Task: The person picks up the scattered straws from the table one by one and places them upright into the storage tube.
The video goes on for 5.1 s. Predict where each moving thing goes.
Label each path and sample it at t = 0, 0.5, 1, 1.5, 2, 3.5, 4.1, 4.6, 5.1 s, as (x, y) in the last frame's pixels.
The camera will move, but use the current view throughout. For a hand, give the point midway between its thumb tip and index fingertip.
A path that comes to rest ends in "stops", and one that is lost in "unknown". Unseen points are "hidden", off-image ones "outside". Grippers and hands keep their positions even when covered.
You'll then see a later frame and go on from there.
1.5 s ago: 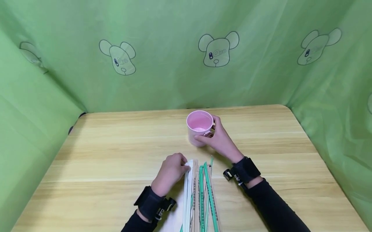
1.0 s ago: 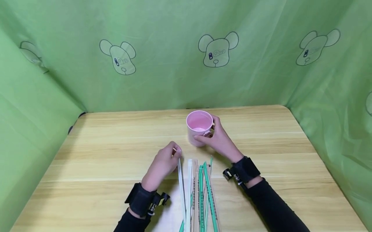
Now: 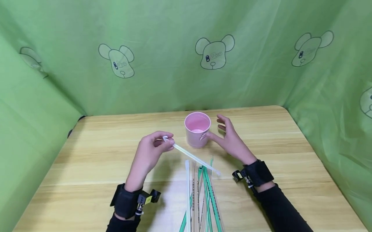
white wrapped straw: (192, 157) (174, 125) (170, 125) (180, 123) (189, 128) stops
green wrapped straw: (213, 201) (213, 201) (213, 201) (213, 201) (213, 201) (214, 197) (208, 181) (209, 183) (213, 176)
brown paper-wrapped straw: (205, 196) (205, 196) (205, 196) (205, 196) (205, 196) (205, 196) (198, 181) (198, 182) (200, 176)
left hand: (175, 139) (156, 124) (157, 122) (171, 122) (176, 119) (181, 152) stops
right hand: (215, 124) (223, 123) (221, 125) (219, 127) (214, 139) (204, 157) (205, 142) (206, 144) (212, 138)

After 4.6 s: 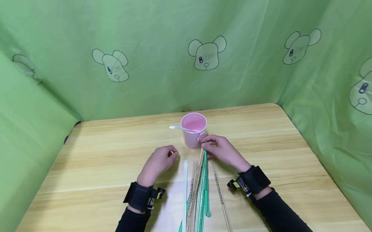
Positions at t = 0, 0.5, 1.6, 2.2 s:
green wrapped straw: (207, 183) (210, 176) (214, 148) (210, 98)
right hand: (203, 144) (208, 138) (221, 112) (222, 68)

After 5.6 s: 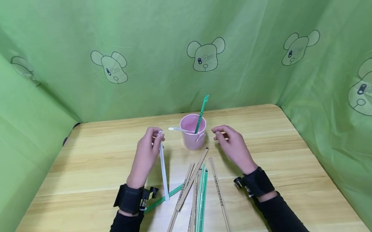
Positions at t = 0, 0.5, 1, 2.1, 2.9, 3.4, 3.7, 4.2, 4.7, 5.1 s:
white wrapped straw: (164, 166) (166, 146) (156, 130) (180, 131) stops
left hand: (164, 134) (151, 125) (131, 125) (173, 129) (175, 137) (175, 139) (177, 143) (174, 140) stops
right hand: (216, 132) (215, 131) (214, 131) (212, 133) (207, 154) (208, 161) (209, 162) (215, 165) (219, 167) (215, 151)

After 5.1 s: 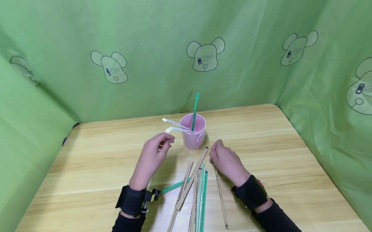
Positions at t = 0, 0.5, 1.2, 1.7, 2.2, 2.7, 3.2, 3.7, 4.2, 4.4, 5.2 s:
brown paper-wrapped straw: (221, 192) (217, 176) (211, 147) (221, 124) (218, 116) (204, 126) (206, 127) stops
brown paper-wrapped straw: (180, 197) (180, 197) (180, 197) (180, 197) (180, 197) (174, 196) (171, 198) (168, 188) (177, 155) (161, 158) (161, 136)
left hand: (174, 140) (175, 142) (180, 147) (183, 151) (186, 157) (188, 163) (185, 168) (184, 166) (182, 153) (181, 146) (159, 131)
right hand: (214, 151) (212, 139) (216, 123) (235, 105) (236, 101) (207, 121) (210, 119) (207, 119) (213, 123) (211, 125) (204, 144)

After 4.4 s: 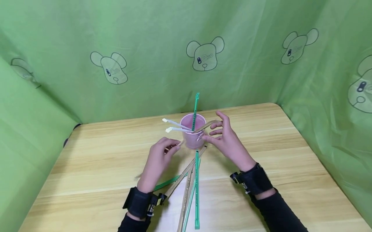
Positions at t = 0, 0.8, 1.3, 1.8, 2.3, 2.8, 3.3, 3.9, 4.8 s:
brown paper-wrapped straw: (162, 159) (161, 137) (145, 131) (157, 125) (172, 123) (181, 130) (180, 129) hidden hidden
green wrapped straw: (197, 189) (197, 189) (196, 189) (203, 193) (213, 186) (197, 154) (196, 142) (219, 135) (226, 109)
left hand: (181, 145) (159, 131) (135, 126) (144, 121) (164, 121) (178, 128) (177, 130) (179, 139) (181, 177)
right hand: (212, 124) (204, 144) (200, 154) (191, 161) (195, 158) (194, 157) (194, 145) (213, 123) (235, 104)

